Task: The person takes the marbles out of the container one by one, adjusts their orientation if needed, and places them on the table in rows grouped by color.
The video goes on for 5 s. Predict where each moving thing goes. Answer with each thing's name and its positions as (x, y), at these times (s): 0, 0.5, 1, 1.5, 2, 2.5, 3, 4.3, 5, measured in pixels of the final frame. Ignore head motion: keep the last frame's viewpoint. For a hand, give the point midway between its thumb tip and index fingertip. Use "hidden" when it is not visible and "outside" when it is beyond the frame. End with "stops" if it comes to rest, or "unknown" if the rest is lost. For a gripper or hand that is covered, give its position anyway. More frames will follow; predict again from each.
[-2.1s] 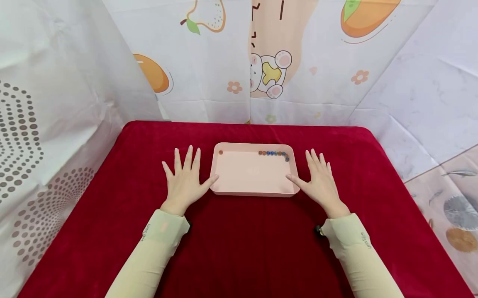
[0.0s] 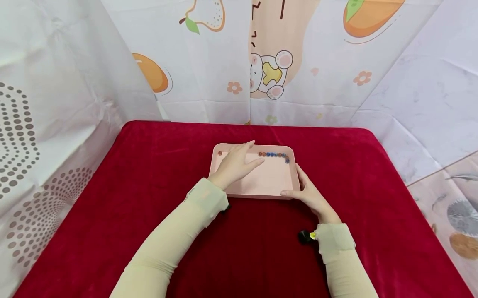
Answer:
orange glass marble: (260, 154) (260, 154) (260, 154) (260, 154) (260, 154) (261, 153) (261, 154) (267, 149) (272, 157)
left hand: (258, 149) (273, 147) (272, 146) (265, 148) (261, 151) (261, 156) (260, 157) (267, 149) (272, 159)

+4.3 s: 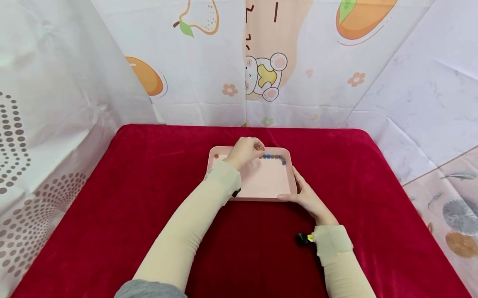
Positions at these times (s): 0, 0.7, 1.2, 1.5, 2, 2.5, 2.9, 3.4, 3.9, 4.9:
orange glass marble: (263, 151) (268, 159) (275, 179) (278, 191) (277, 215) (274, 222) stops
left hand: (263, 151) (268, 161) (276, 182) (279, 195) (278, 219) (275, 227) (274, 228) (274, 228) (273, 225) (271, 189)

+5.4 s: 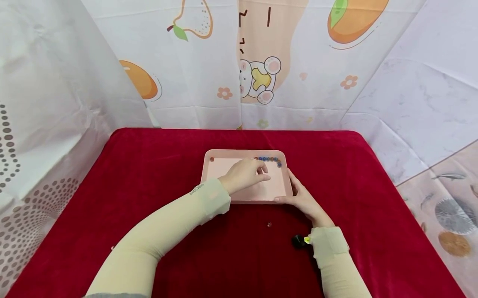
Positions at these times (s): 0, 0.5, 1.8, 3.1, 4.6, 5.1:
orange glass marble: (256, 158) (256, 158) (256, 158) (257, 159) (255, 159) (259, 172)
left hand: (267, 177) (263, 164) (260, 159) (259, 162) (256, 161) (260, 175)

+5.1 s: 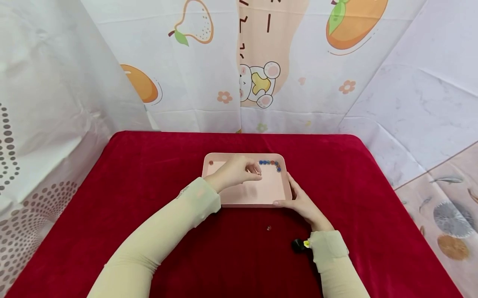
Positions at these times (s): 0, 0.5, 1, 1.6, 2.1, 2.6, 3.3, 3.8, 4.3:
orange glass marble: (259, 175) (261, 186) (263, 203) (264, 223) (263, 227) stops
left hand: (259, 178) (261, 191) (263, 208) (264, 229) (263, 233) (262, 233) (259, 232) (257, 222) (241, 196)

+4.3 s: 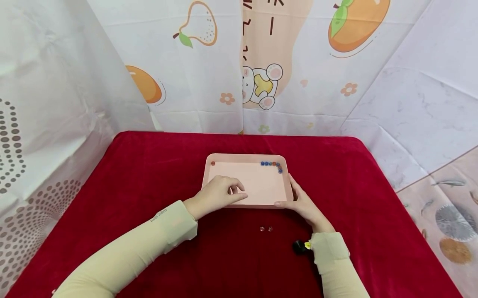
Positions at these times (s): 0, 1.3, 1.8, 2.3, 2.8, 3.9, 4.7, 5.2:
orange glass marble: (213, 163) (213, 163) (213, 163) (213, 163) (213, 163) (217, 159) (233, 170) (243, 190)
left hand: (243, 197) (211, 166) (210, 165) (211, 165) (211, 167) (215, 161) (232, 173) (242, 193)

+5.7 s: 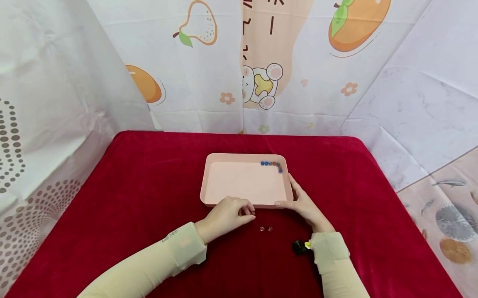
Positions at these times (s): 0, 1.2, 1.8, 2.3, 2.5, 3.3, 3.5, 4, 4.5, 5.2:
orange glass marble: (253, 214) (253, 228) stops
left hand: (253, 218) (252, 233) (253, 231) (261, 209) (262, 196) (261, 170) (260, 166) (261, 161) (264, 160) (266, 161)

